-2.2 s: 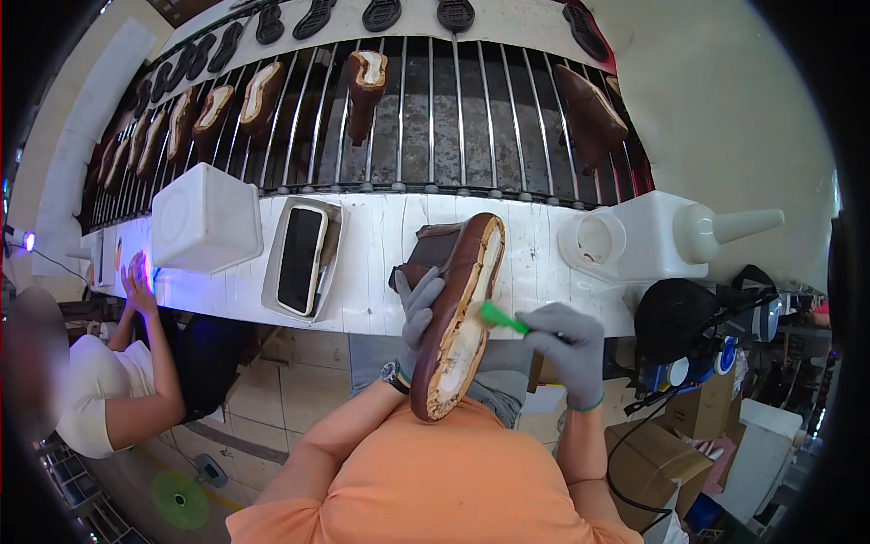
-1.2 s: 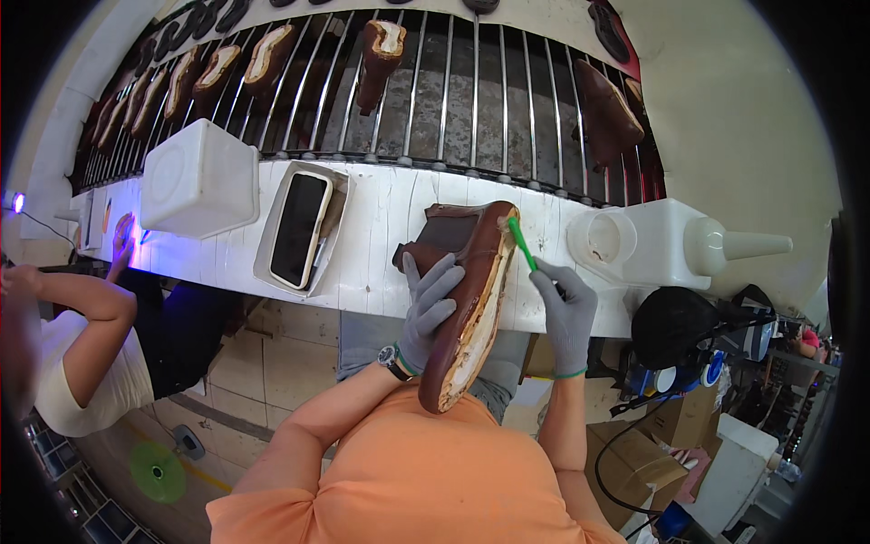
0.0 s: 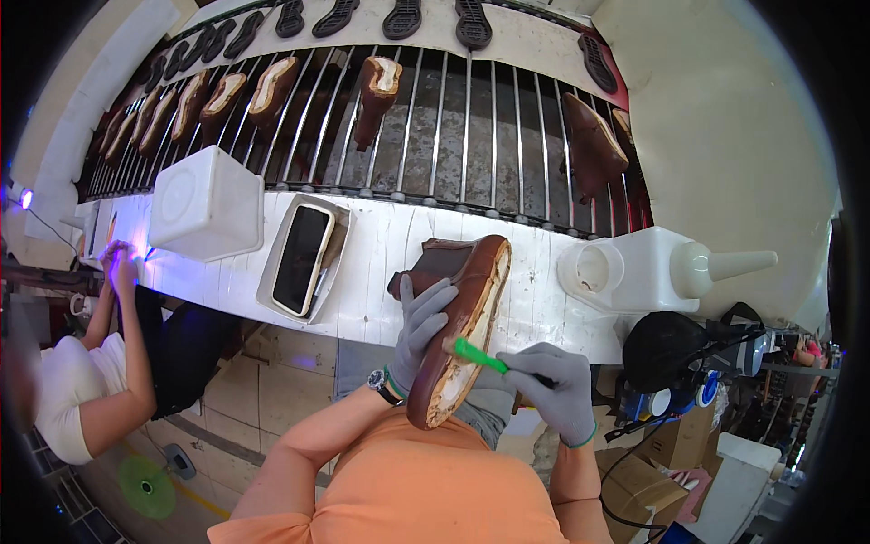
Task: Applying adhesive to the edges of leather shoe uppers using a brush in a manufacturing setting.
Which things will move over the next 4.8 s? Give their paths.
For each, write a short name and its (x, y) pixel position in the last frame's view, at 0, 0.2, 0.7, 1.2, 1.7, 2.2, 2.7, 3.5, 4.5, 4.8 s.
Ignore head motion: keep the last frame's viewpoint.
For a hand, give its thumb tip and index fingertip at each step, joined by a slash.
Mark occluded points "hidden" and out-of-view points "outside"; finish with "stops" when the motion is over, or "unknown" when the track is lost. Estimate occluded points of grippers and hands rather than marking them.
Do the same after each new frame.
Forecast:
brown leather ankle boot: (457, 321) (451, 318) (452, 318) (453, 334) (467, 325) (482, 289) (481, 281) (428, 265) (455, 301) (455, 301)
green glue brush: (492, 362) (459, 412) (501, 329) (488, 382) (513, 348) (586, 266) (574, 223) (601, 289) (597, 297) (596, 297)
left hand: (466, 340)/(442, 319) (473, 337)/(436, 309) (475, 328)/(446, 299) (476, 342)/(485, 284) (451, 376)/(489, 298) (426, 324)/(483, 270) (428, 301)/(466, 255) (369, 242)/(408, 231) (454, 252)/(428, 251) (440, 244)/(432, 247)
right hand: (510, 377)/(505, 357) (495, 410)/(490, 393) (513, 354)/(512, 335) (504, 391)/(505, 363) (528, 342)/(533, 318) (581, 274)/(589, 253) (570, 253)/(569, 225) (590, 306)/(597, 305) (580, 316)/(586, 308) (586, 322)/(578, 327)

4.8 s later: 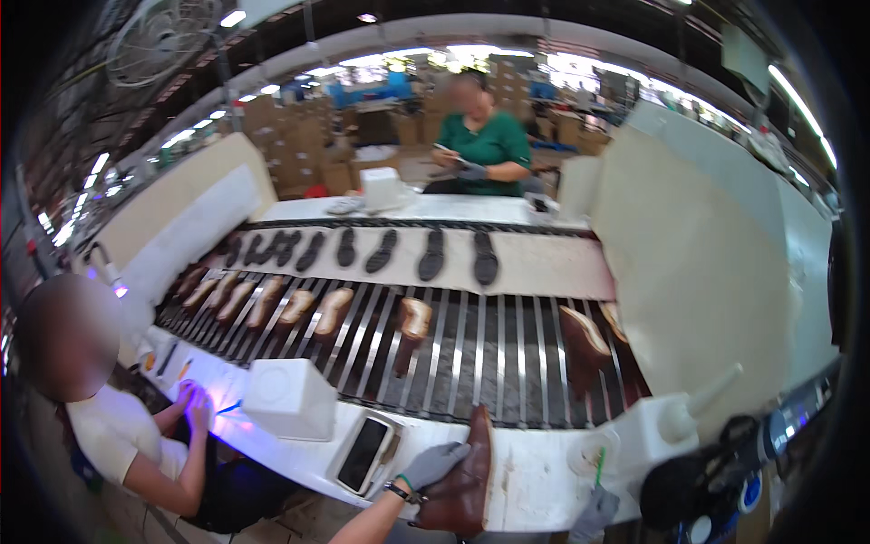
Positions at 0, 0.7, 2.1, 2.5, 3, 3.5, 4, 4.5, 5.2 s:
green glue brush: (600, 469) (594, 472) (590, 484) stops
right hand: (600, 492)/(594, 498) (594, 488)/(595, 495) (584, 487)/(588, 503) (599, 487)/(591, 503) (605, 490)/(593, 502) stops

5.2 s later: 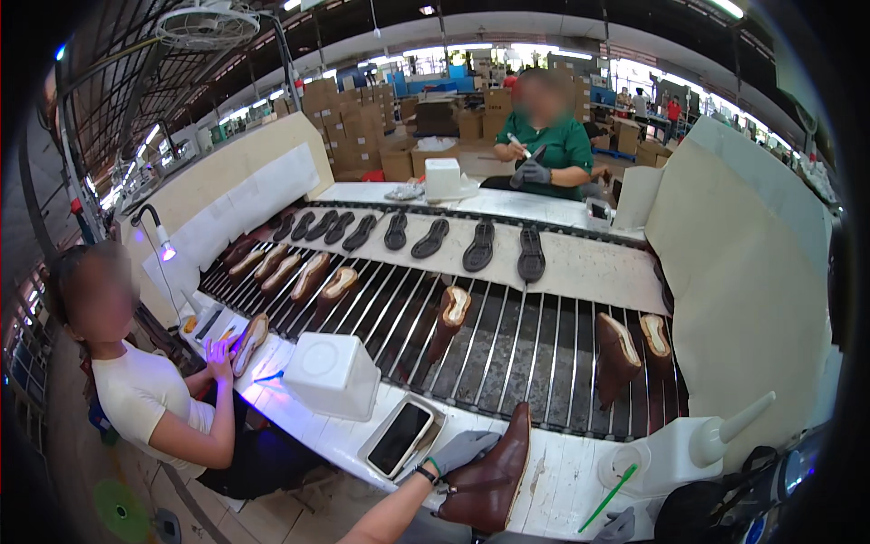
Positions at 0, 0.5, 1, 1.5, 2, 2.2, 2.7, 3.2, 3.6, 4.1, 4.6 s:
left hand: (496, 438)/(498, 440) (494, 437)/(497, 439) (492, 435)/(495, 437) (492, 437)/(494, 438) (489, 437)/(492, 434) (474, 440)/(472, 421) (453, 446)/(454, 428) (480, 471)/(494, 465) (497, 510)/(512, 503) (521, 529)/(538, 506) (378, 503)/(407, 510)
right hand: (622, 511)/(610, 516) (624, 507)/(612, 513) (626, 508)/(612, 515) (625, 509)/(611, 517) (627, 509)/(610, 517) (623, 512)/(607, 520) (612, 506)/(597, 515) (611, 510)/(597, 516) (620, 512)/(599, 520) (610, 507)/(608, 506) (599, 508)/(605, 504)

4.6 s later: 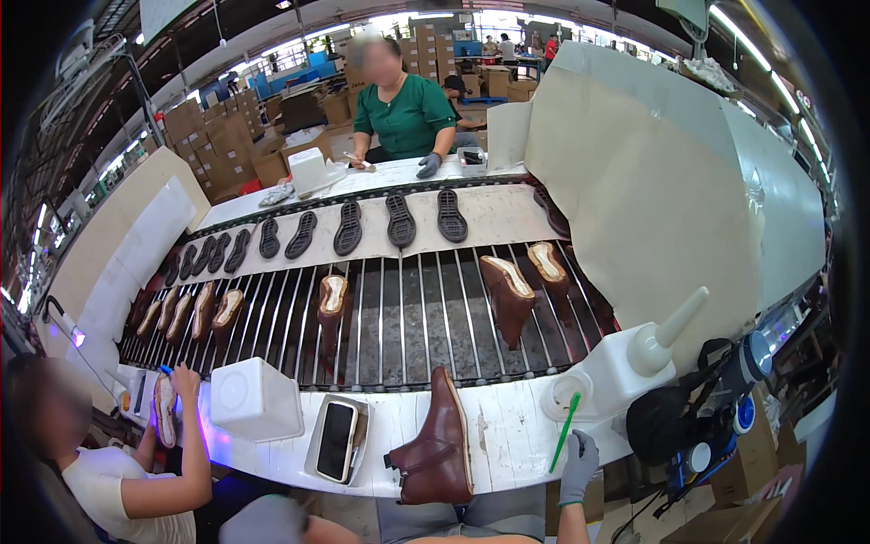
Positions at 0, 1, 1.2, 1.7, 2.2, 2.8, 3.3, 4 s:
brown leather ankle boot: (435, 450) (435, 450) (435, 450) (443, 447) (410, 453) (431, 451) (437, 452) (442, 451)
green glue brush: (564, 432) (564, 432) (568, 424) (578, 408) (579, 424) (479, 418) (463, 433) (456, 369)
left hand: (340, 520)/(371, 517) (401, 464)/(401, 445) (428, 434)/(417, 418) (432, 414)/(439, 414) (406, 445)/(413, 428) (407, 445)/(421, 404) (436, 462)/(427, 401) (456, 474)/(423, 401)
right hand: (571, 440)/(576, 433) (559, 443)/(568, 434) (560, 436)/(566, 425) (586, 416)/(591, 409) (586, 423)/(579, 419) (520, 404)/(509, 387) (507, 412)/(500, 395) (502, 357)/(494, 344)

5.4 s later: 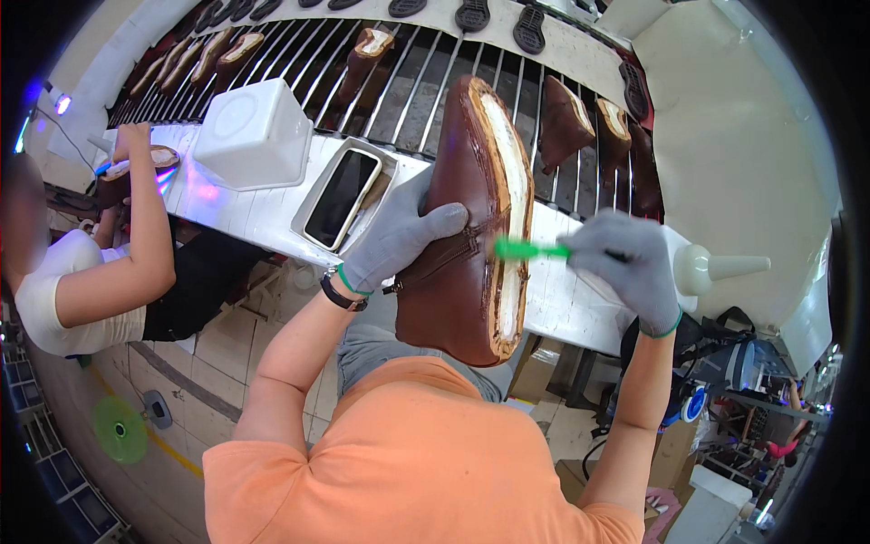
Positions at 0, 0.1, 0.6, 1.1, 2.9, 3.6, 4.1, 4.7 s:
brown leather ankle boot: (470, 231) (467, 230) (472, 238) (467, 220) (444, 230) (444, 230) (444, 230) (441, 237)
green glue brush: (541, 250) (533, 318) (536, 177) (543, 227) (566, 284) (567, 287) (593, 271) (602, 281)
left hand: (468, 214)/(467, 172) (467, 211)/(468, 171) (474, 225)/(469, 179) (448, 188)/(452, 157) (483, 294)/(514, 267) (495, 341)/(504, 284) (457, 236)/(433, 191) (428, 209)/(430, 207)
right hand: (570, 268)/(563, 248) (566, 311)/(557, 292) (566, 203)/(562, 182) (573, 237)/(566, 224) (564, 296)/(553, 290) (563, 306)/(556, 286) (590, 298)/(589, 293) (598, 302)/(606, 308)

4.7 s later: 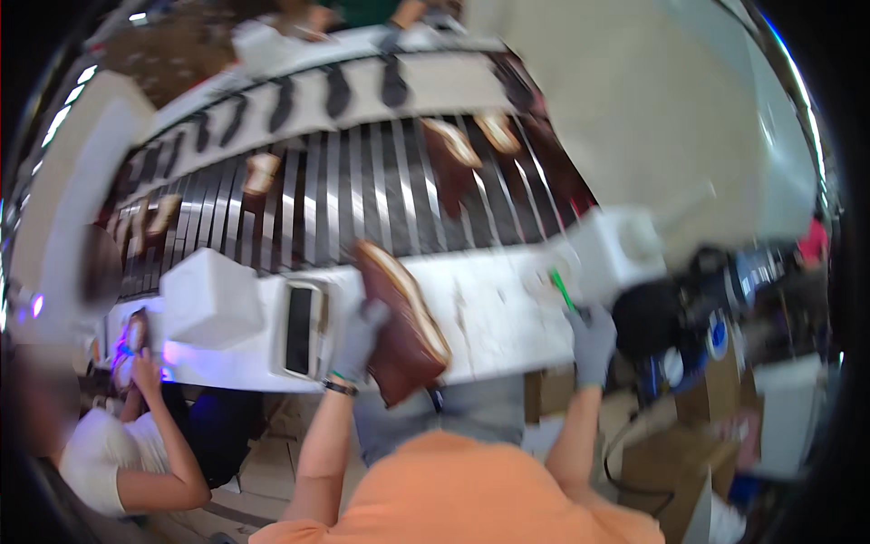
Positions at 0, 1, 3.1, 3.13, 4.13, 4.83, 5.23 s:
brown leather ankle boot: (401, 326) (374, 322) (444, 383) (443, 384) (427, 386) (333, 181) (357, 186)
green glue brush: (564, 292) (554, 303) (483, 345) (483, 344) (493, 343) (558, 307) (560, 311)
left hand: (379, 309)/(383, 303) (330, 293)/(348, 280) (504, 373)/(490, 333) (508, 380)/(492, 338) (465, 410)/(473, 366) (294, 163)/(328, 153) (325, 156)/(359, 159)
right hand: (568, 313)/(579, 314) (563, 323)/(563, 323) (495, 349)/(479, 331) (494, 348)/(478, 329) (510, 332)/(496, 321) (559, 323)/(559, 321) (558, 327)/(562, 325)

